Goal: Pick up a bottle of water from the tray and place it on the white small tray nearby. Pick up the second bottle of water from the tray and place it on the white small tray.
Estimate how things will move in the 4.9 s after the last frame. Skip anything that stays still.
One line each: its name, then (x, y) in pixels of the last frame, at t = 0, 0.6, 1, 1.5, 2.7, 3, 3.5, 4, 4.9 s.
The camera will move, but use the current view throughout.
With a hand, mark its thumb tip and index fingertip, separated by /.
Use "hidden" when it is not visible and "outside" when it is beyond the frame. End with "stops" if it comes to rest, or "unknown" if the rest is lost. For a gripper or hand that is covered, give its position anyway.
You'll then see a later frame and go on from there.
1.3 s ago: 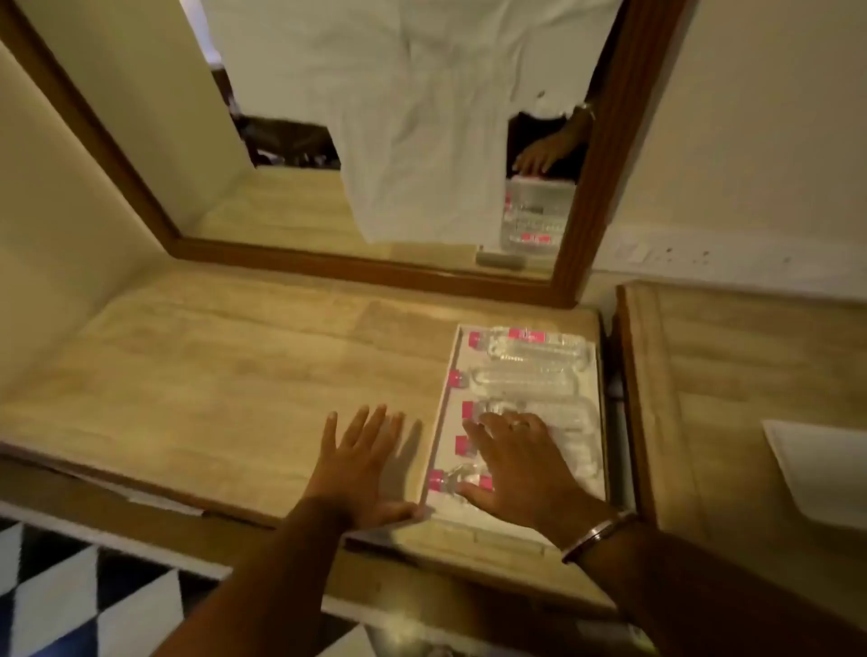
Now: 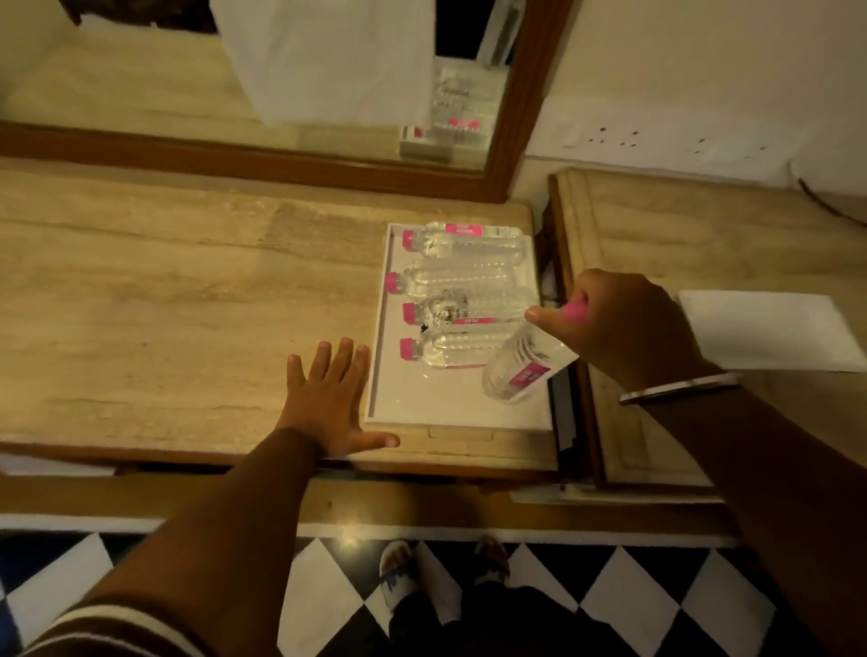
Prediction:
clear water bottle with pink cap: (531, 356) (863, 298) (846, 299) (808, 296) hidden hidden (778, 304) stops
clear water bottle with pink cap: (463, 347) (463, 347) (463, 347) (463, 347) (463, 347) (476, 350) (468, 304) (480, 335) (589, 297)
left hand: (398, 437)/(361, 344) (755, 403)/(660, 299) (753, 417)/(657, 327) (747, 418)/(656, 329) (381, 432)/(327, 339) (367, 435)/(331, 349) (366, 436)/(333, 357) (365, 434)/(332, 352) (450, 407)/(402, 300)
right hand: (528, 313)/(584, 321) outside outside (859, 245)/outside (428, 351)/(428, 314) (401, 360)/(408, 348) (438, 273)/(462, 262) (477, 301)/(511, 296) (610, 228)/(651, 245)

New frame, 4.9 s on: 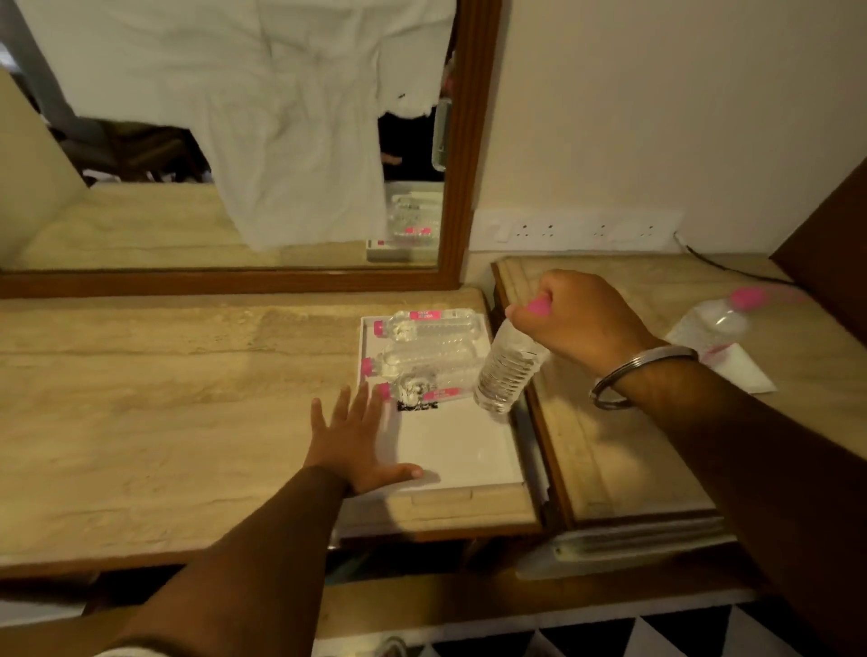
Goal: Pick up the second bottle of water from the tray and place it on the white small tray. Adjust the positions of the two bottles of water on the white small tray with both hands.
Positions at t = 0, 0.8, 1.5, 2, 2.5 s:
clear water bottle with pink cap: (710, 329) (710, 329) (710, 329) (710, 329) (687, 346)
clear water bottle with pink cap: (512, 359) (834, 346) (765, 337) (769, 332) (724, 338)
left hand: (422, 469)/(374, 382) (700, 451)/(604, 382) (696, 451)/(602, 382) (709, 434)/(604, 374) (713, 380)/(676, 358)
right hand: (512, 308)/(541, 316) (849, 290)/outside (748, 280)/(799, 295) (805, 262)/(792, 298) (721, 387)/(725, 358)

